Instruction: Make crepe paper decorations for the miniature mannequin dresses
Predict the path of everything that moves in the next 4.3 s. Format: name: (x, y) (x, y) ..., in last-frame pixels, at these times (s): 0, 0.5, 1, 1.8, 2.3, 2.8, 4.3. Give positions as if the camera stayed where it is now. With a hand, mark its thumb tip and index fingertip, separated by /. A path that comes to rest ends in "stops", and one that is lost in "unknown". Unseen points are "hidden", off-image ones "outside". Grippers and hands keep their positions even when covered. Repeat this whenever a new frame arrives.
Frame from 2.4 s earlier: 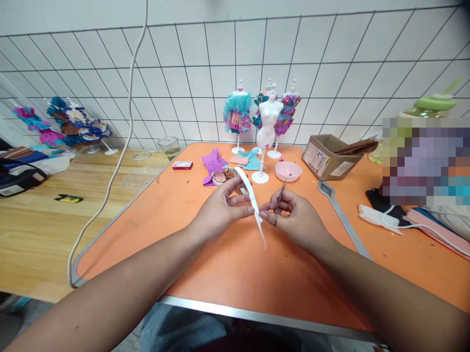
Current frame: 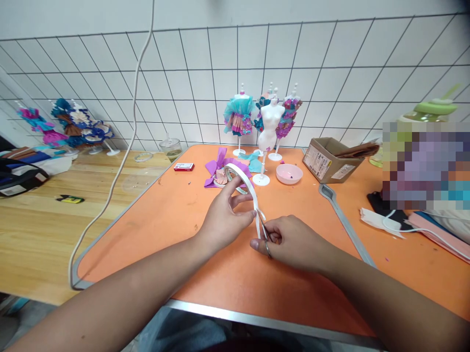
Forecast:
small metal scissors: (264, 233) (262, 230) (261, 230) (262, 228) (264, 224) (261, 232) (282, 206)
left hand: (258, 213)/(254, 174) (263, 215)/(256, 176) (262, 214)/(253, 174) (260, 213)/(250, 172) (256, 201)/(247, 168) (256, 202)/(237, 163) (259, 215)/(242, 161)
right hand: (253, 244)/(276, 251) (250, 239)/(271, 244) (249, 236)/(265, 242) (251, 237)/(262, 242) (256, 238)/(267, 225) (251, 246)/(270, 249) (264, 213)/(279, 211)

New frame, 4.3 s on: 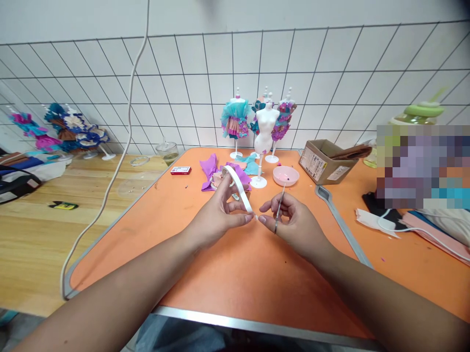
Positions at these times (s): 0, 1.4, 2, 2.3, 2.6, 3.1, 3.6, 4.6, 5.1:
white double-sided tape roll: (236, 186) (240, 192) (232, 179) (233, 179) (236, 181) (233, 179) (231, 178) (221, 174) (229, 187)
small metal scissors: (279, 209) (273, 224) (266, 247) (265, 245) (263, 245) (262, 241) (262, 238) (269, 245) (301, 202)
left hand: (256, 219)/(238, 165) (257, 229)/(249, 173) (251, 217)/(231, 158) (254, 219)/(231, 156) (257, 224)/(236, 159) (256, 225)/(233, 158) (258, 221)/(230, 157) (252, 203)/(210, 149) (249, 208)/(223, 160)
right hand: (261, 217)/(276, 214) (261, 225)/(272, 223) (253, 270)/(257, 275) (252, 264)/(259, 273) (249, 260)/(259, 266) (248, 253)/(261, 255) (248, 250)/(257, 257) (255, 258)/(267, 274) (289, 195)/(284, 186)

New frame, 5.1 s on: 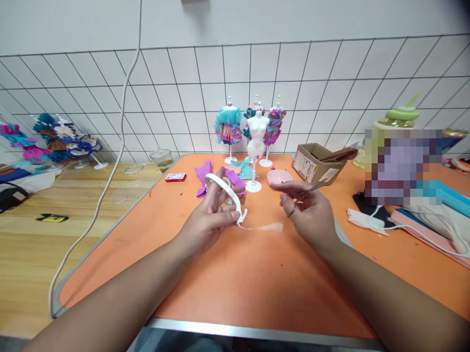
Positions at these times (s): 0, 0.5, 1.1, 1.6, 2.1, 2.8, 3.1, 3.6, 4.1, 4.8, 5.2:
small metal scissors: (293, 205) (270, 226) (269, 217) (271, 217) (280, 206) (259, 243) (259, 246) (255, 241) stops
left hand: (243, 214)/(216, 167) (251, 218)/(219, 172) (247, 219)/(214, 164) (250, 227)/(219, 165) (246, 218)/(208, 161) (248, 222)/(219, 165) (252, 226)/(225, 169) (253, 228)/(225, 170) (253, 227)/(230, 171) (253, 226)/(220, 170) (244, 205)/(233, 177)
right hand: (281, 200)/(277, 191) (257, 223)/(249, 219) (255, 230)/(256, 230) (254, 228)/(256, 228) (262, 219)/(259, 220) (246, 264)/(264, 264) (248, 266)/(268, 267) (243, 253)/(260, 252) (243, 251)/(259, 251) (244, 250)/(253, 253) (245, 256)/(258, 255)

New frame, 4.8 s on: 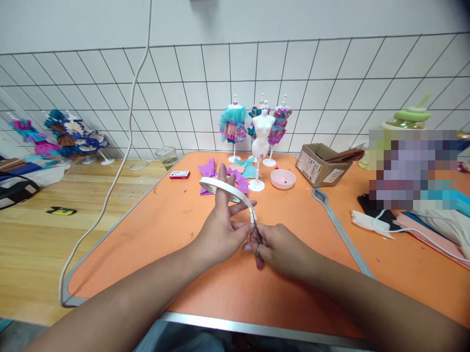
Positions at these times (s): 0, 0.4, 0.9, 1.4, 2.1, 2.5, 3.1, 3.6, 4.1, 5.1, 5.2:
white double-sided tape roll: (225, 191) (219, 188) (236, 186) (234, 189) (219, 186) (229, 195) (233, 196) (231, 191) stops
small metal scissors: (258, 237) (258, 237) (258, 245) (258, 246) (278, 210) (269, 216) (271, 215) (272, 217) (278, 211) (262, 237) (262, 237)
left hand: (256, 224)/(225, 167) (248, 202)/(237, 175) (242, 196)/(247, 198) (250, 207)/(246, 197) (242, 206)/(234, 188) (254, 219)/(246, 196) (253, 225)/(249, 201) (258, 223)/(250, 196) (255, 221)/(251, 190) (258, 227)/(248, 179) (257, 227)/(247, 178)
right hand: (247, 248)/(255, 250) (248, 253)/(261, 253) (245, 261)/(253, 266) (245, 258)/(253, 262) (261, 216)/(259, 211) (254, 225)/(256, 225) (264, 221)/(263, 223) (260, 224)/(259, 224) (262, 216)/(261, 202) (254, 248)/(262, 249) (255, 248)/(263, 249)

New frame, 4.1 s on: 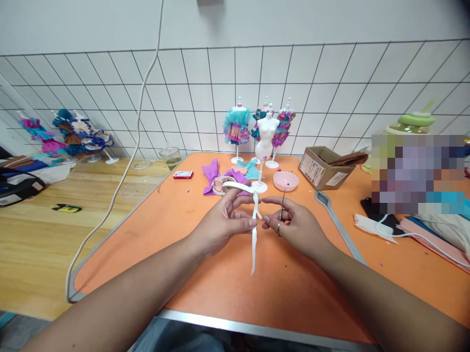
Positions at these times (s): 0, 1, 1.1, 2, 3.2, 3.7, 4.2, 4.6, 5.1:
white double-sided tape roll: (239, 190) (236, 190) (236, 189) (235, 191) (240, 184) (234, 193) (229, 198) (221, 193) (229, 200)
small metal scissors: (281, 212) (265, 238) (266, 238) (263, 236) (267, 240) (263, 239) (269, 242) (276, 216) (279, 215)
left hand: (260, 222)/(255, 191) (262, 228)/(253, 181) (261, 228)/(252, 179) (259, 231)/(260, 191) (263, 228)/(259, 185) (258, 210)/(242, 179) (258, 208)/(241, 178) (246, 199)/(237, 176) (258, 219)/(242, 175)
right hand: (266, 217)/(264, 204) (258, 248)/(265, 250) (258, 249)/(267, 250) (253, 248)/(267, 250) (252, 255)/(258, 249) (252, 254)/(263, 251) (257, 242)/(261, 275) (262, 225)/(266, 225) (258, 225)/(257, 223)

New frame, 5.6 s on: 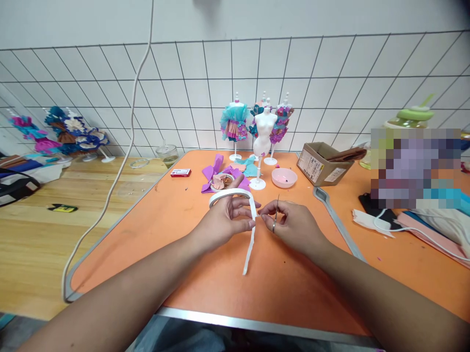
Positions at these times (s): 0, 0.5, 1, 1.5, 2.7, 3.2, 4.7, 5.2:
white double-sided tape roll: (231, 200) (228, 196) (229, 200) (231, 201) (229, 199) (225, 190) (226, 197) (225, 196)
small metal scissors: (276, 213) (269, 241) (263, 239) (262, 236) (259, 236) (261, 235) (264, 242) (266, 242)
left hand: (260, 224)/(245, 176) (255, 216)/(242, 167) (257, 224)/(245, 174) (256, 226)/(246, 175) (257, 225)/(245, 175) (254, 205)/(239, 174) (254, 221)/(241, 172) (256, 221)/(240, 172)
right hand: (266, 218)/(263, 217) (255, 262)/(259, 265) (254, 254)/(267, 259) (255, 248)/(264, 248) (246, 250)/(257, 252) (252, 250)/(268, 249) (246, 258)/(254, 259) (249, 258)/(256, 262)

